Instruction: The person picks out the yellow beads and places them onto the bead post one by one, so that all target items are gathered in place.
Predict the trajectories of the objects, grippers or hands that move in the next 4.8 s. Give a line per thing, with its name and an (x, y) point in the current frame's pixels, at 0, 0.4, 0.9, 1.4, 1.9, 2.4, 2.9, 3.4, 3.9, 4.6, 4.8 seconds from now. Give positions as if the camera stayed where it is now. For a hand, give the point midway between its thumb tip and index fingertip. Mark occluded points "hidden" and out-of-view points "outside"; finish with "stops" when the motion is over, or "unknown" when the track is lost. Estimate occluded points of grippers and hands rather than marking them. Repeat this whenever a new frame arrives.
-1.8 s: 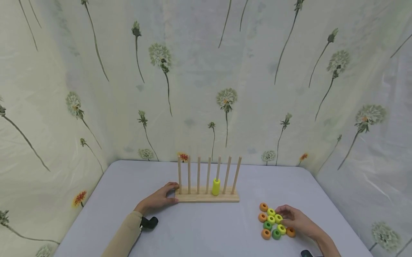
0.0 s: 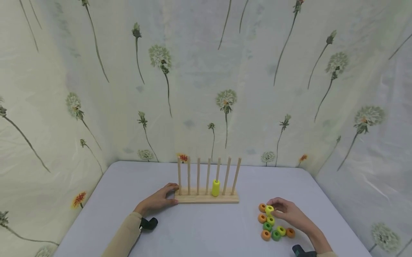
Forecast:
yellow bead: (270, 209) (256, 211) (236, 209) (231, 207) (228, 197) (227, 188) (226, 178) (225, 167) (224, 161) (224, 156) (223, 155)
right hand: (273, 205) (261, 206) (241, 206) (237, 203) (234, 194) (233, 186) (232, 177) (231, 166) (231, 159) (230, 156) (229, 155)

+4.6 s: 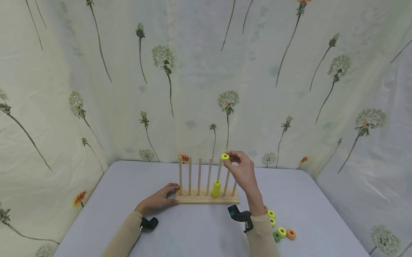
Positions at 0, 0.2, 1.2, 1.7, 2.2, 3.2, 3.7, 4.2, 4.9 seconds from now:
yellow bead: (225, 157) (225, 156) (222, 156) (222, 156) (221, 157) (218, 180) stops
right hand: (232, 156) (231, 155) (229, 155) (228, 156) (228, 156) (228, 156) (230, 157) (229, 164) (231, 185)

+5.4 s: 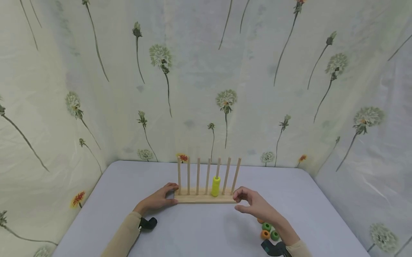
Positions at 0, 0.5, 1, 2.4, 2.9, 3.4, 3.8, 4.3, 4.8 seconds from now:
yellow bead: (270, 213) (270, 213) (270, 213) (269, 213) (269, 212) (270, 212) (273, 208) (274, 202) (274, 201)
right hand: (241, 200) (263, 204) (278, 205) (274, 209) (273, 210) (274, 209) (277, 206) (277, 199) (277, 197)

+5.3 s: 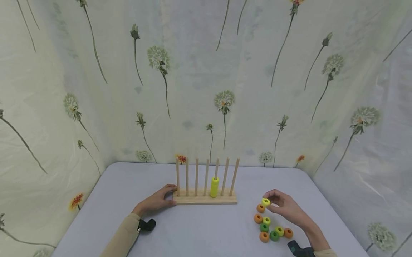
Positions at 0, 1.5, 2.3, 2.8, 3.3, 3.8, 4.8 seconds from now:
yellow bead: (266, 202) (232, 210) (229, 186) (225, 171) (223, 165) (222, 159) (219, 156)
right hand: (270, 199) (237, 206) (235, 184) (231, 170) (230, 164) (229, 158) (226, 155)

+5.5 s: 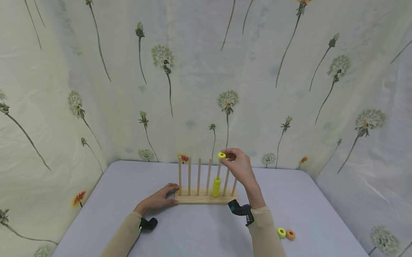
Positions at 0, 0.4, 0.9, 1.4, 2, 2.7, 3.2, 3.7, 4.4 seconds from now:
yellow bead: (221, 156) (222, 155) (221, 156) (221, 157) (218, 176) stops
right hand: (228, 155) (228, 154) (228, 155) (227, 156) (228, 156) (231, 157) (231, 164) (230, 182) (242, 209)

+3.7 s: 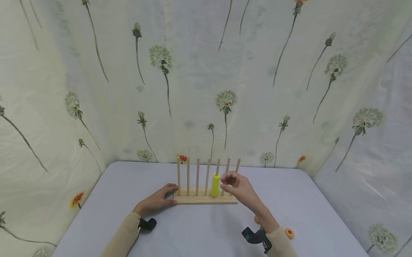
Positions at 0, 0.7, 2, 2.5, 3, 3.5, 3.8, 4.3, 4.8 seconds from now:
right hand: (229, 181) (240, 209) (291, 219) (292, 220) (285, 226) (284, 227) (285, 227) (285, 225) (285, 221)

